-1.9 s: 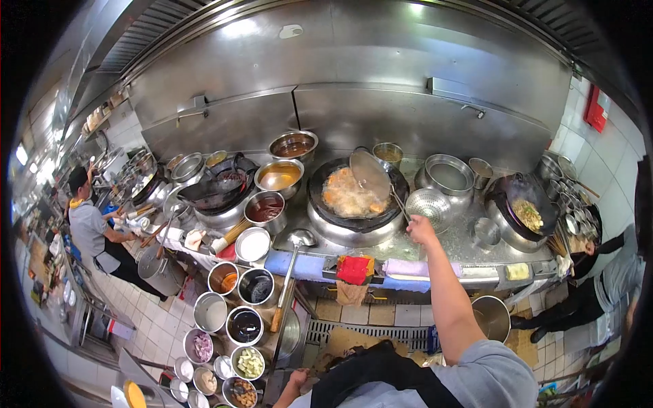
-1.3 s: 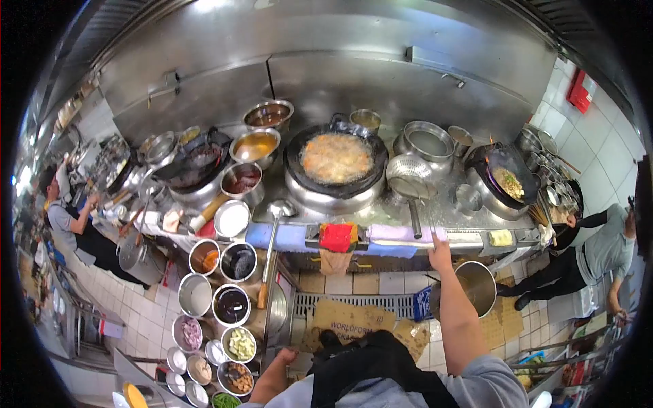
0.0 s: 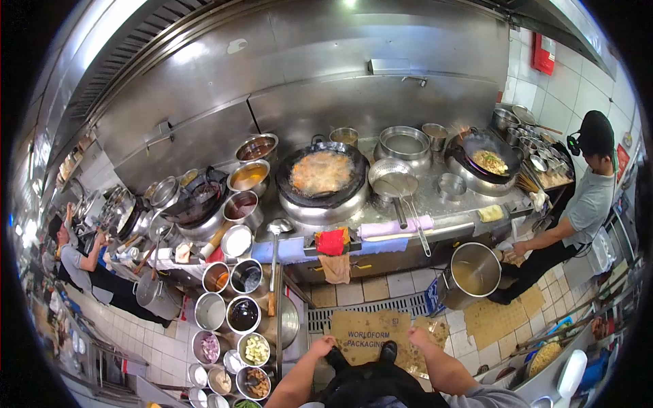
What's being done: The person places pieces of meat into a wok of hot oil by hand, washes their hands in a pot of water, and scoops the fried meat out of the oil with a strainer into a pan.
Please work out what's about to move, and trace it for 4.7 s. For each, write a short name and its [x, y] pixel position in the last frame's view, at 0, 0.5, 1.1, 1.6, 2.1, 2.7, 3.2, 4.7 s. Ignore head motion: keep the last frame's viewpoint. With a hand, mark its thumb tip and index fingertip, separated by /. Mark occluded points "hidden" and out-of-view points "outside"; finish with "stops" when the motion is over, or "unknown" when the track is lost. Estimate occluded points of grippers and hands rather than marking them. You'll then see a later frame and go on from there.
left hand: [333, 339]/[333, 339] [312, 376]/[310, 377] [340, 344]/[337, 343] [325, 353]/[324, 353] [308, 383]/[305, 384] [311, 369]/[310, 368] [307, 372]/[305, 373] [310, 373]/[297, 364]
right hand: [409, 331]/[409, 330] [440, 359]/[440, 359] [439, 362]/[440, 361] [422, 360]/[422, 360] [420, 356]/[422, 357] [412, 358]/[414, 357] [423, 356]/[424, 357] [421, 359]/[421, 357]

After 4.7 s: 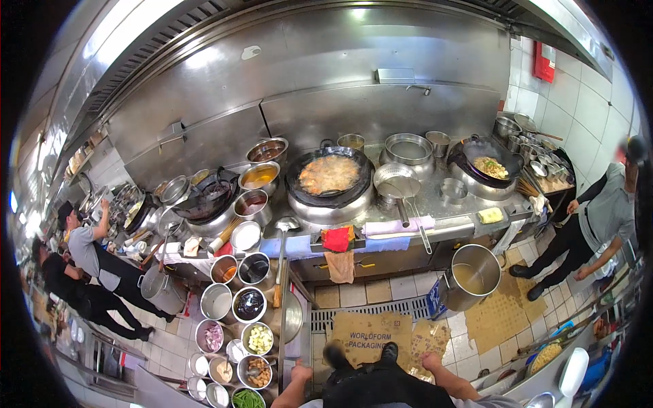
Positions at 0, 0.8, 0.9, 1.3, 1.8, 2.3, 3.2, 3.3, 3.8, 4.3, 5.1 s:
left hand: [312, 366]/[299, 358] [310, 366]/[305, 362] [310, 366]/[304, 363] [322, 323]/[319, 325] [368, 277]/[369, 276] [371, 259]/[370, 259] [370, 263]/[365, 264] [371, 259]/[366, 261] [368, 268]/[365, 267] [336, 263]/[334, 266] [332, 290]/[331, 296]
right hand: [421, 356]/[422, 355] [423, 355]/[423, 357] [422, 354]/[424, 356] [428, 350]/[429, 352] [449, 353]/[448, 354] [442, 337]/[440, 341] [437, 328]/[435, 333] [437, 329]/[435, 333] [436, 330]/[435, 335] [440, 326]/[438, 330] [418, 350]/[418, 352]

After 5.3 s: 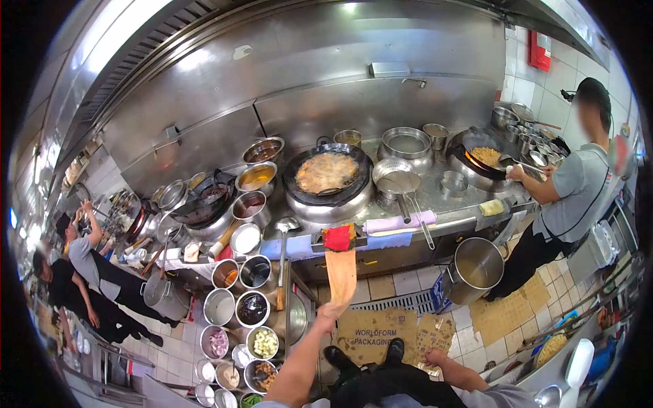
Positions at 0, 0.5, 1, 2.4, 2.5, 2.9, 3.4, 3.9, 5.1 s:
pale orange cloth: [341, 278] [342, 265] stops
left hand: [338, 312]/[329, 308] [319, 379]/[318, 373] [325, 360]/[325, 371] [328, 371]/[326, 374] [326, 369]/[324, 378] [329, 370]/[325, 377] [328, 372]/[326, 373] stops
right hand: [423, 355]/[423, 357] [409, 340]/[409, 344] [420, 356]/[421, 359] [420, 351]/[421, 352] stops

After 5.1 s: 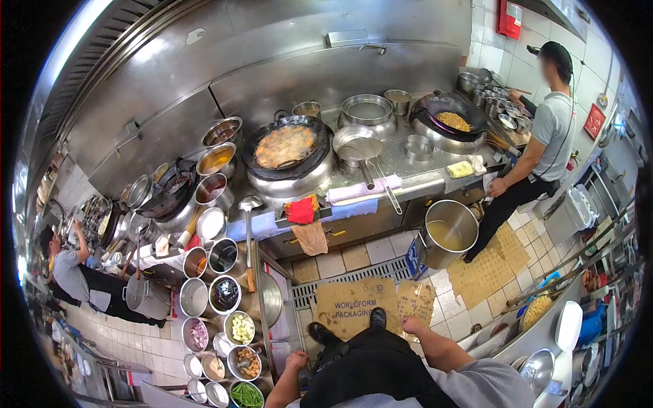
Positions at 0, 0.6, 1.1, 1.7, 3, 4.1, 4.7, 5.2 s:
left hand: [308, 354]/[305, 355] [307, 354]/[305, 354] [306, 352]/[303, 353] [302, 349]/[302, 350] [309, 332]/[290, 331] [294, 274]/[320, 259] [286, 270]/[307, 258] [307, 344]/[306, 344]
right hand: [401, 319]/[403, 320] [400, 320]/[402, 320] [403, 319]/[403, 321] [405, 320]/[406, 320] [376, 318]/[388, 287] [355, 333]/[353, 286] [362, 328]/[358, 287] [391, 322]/[394, 322]

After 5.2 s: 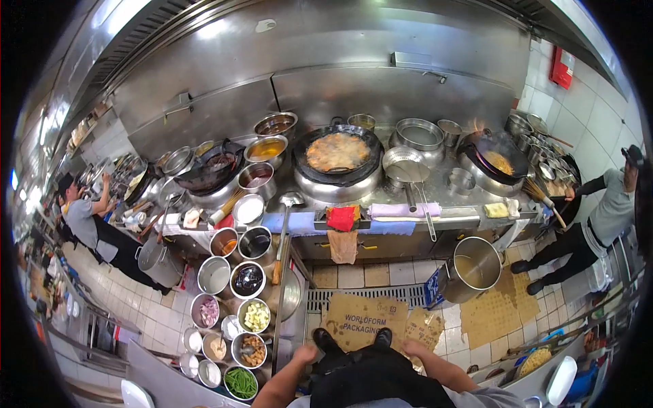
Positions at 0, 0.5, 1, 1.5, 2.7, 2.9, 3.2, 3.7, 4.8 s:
left hand: [315, 346]/[313, 346] [320, 358]/[317, 357] [330, 346]/[325, 348] [309, 355]/[304, 358] [311, 347]/[298, 333] [309, 346]/[298, 333] [299, 344]/[288, 328] [298, 347]/[293, 339] [303, 347]/[295, 339]
right hand: [400, 343]/[402, 343] [414, 350]/[414, 350] [397, 331]/[399, 332] [423, 341]/[423, 342] [408, 333]/[406, 317] [405, 330]/[401, 313] [411, 337]/[409, 319] [403, 346]/[402, 346] [406, 344]/[408, 345]

